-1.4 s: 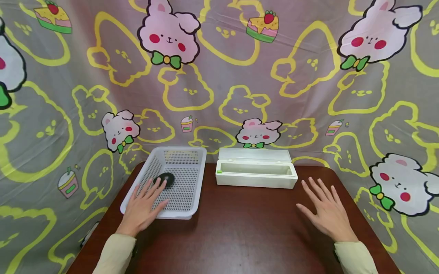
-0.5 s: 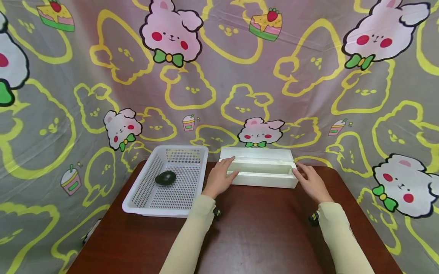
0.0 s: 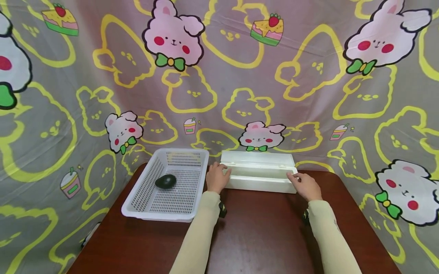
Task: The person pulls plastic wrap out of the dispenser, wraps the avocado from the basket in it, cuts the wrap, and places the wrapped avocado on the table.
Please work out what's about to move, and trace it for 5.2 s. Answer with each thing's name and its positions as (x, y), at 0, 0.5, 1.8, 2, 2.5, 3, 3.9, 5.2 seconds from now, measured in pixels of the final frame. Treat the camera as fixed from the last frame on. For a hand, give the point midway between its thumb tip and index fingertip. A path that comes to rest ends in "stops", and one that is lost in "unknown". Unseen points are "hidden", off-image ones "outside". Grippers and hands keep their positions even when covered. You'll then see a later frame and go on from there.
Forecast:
clear plastic wrap sheet: hidden hidden hidden hidden (260, 176) (261, 177) (258, 176) (260, 162)
left hand: (229, 169) (227, 172) (226, 173) (226, 173) (228, 176) (227, 172) (224, 174) (228, 155)
right hand: (290, 176) (290, 182) (289, 178) (289, 177) (289, 176) (289, 177) (289, 177) (294, 160)

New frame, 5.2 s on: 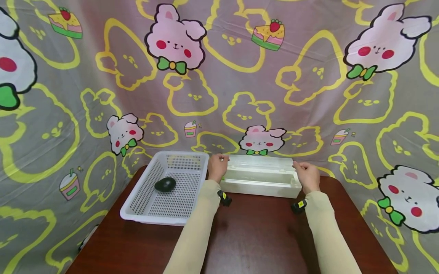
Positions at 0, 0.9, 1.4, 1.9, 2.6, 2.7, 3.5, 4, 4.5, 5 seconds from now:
clear plastic wrap sheet: (261, 166) (261, 165) (262, 164) (260, 171) (258, 199) (258, 200) (257, 201) (257, 198) (259, 195) (260, 186)
left hand: (228, 158) (228, 153) (229, 149) (227, 165) (224, 201) (223, 204) (224, 192) (230, 186) (230, 181) (231, 175)
right hand: (295, 164) (296, 162) (296, 159) (295, 171) (292, 213) (292, 216) (290, 201) (285, 195) (288, 189) (289, 180)

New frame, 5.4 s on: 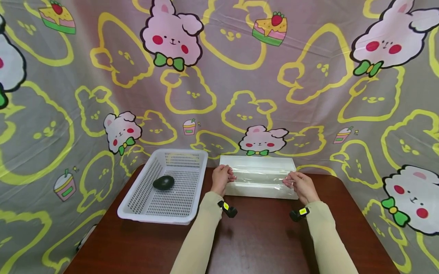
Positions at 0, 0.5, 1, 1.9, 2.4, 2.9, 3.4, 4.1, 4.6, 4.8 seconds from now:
clear plastic wrap sheet: (259, 177) (261, 169) (263, 166) (266, 211) (262, 217) (261, 218) (261, 216) (260, 215) (260, 213) (260, 210)
left hand: (230, 169) (231, 160) (231, 153) (231, 208) (227, 226) (226, 232) (222, 204) (229, 188) (229, 184) (229, 182)
right hand: (289, 174) (293, 165) (298, 159) (301, 205) (298, 227) (297, 228) (298, 203) (288, 190) stops

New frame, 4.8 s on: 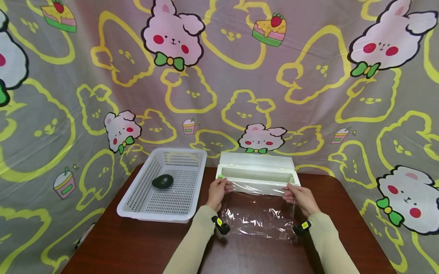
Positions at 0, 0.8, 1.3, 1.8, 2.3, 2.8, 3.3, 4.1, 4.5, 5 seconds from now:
clear plastic wrap sheet: (259, 209) (258, 204) (258, 197) (259, 189) (261, 181) (262, 180) (264, 197) (260, 231) (258, 230) (256, 228)
left hand: (228, 181) (228, 179) (229, 176) (230, 165) (230, 158) (230, 154) (231, 181) (228, 218) (226, 222) (222, 191)
right hand: (285, 187) (285, 181) (286, 177) (287, 170) (290, 165) (293, 161) (293, 185) (289, 226) (290, 222) (302, 190)

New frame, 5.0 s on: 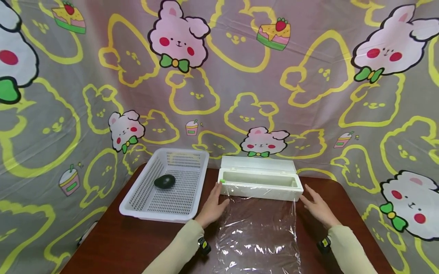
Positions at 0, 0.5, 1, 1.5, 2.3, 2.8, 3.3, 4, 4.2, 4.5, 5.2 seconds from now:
left hand: (224, 192) (225, 187) (224, 187) (224, 185) (223, 185) (222, 184) (223, 185) (235, 173) (221, 160) (198, 147) (169, 149)
right hand: (304, 192) (298, 190) (297, 189) (297, 186) (288, 179) stops

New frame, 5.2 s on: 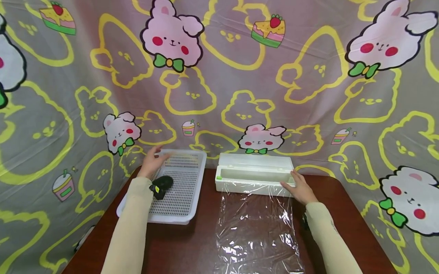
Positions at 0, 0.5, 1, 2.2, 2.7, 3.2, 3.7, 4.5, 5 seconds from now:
dark green avocado: (164, 183) (164, 183) (164, 183) (167, 181) (170, 183) (175, 180) (184, 174) (209, 174) (227, 186)
left hand: (165, 150) (162, 163) (165, 174) (167, 179) (171, 183) (177, 180) (186, 173) (212, 173) (232, 187)

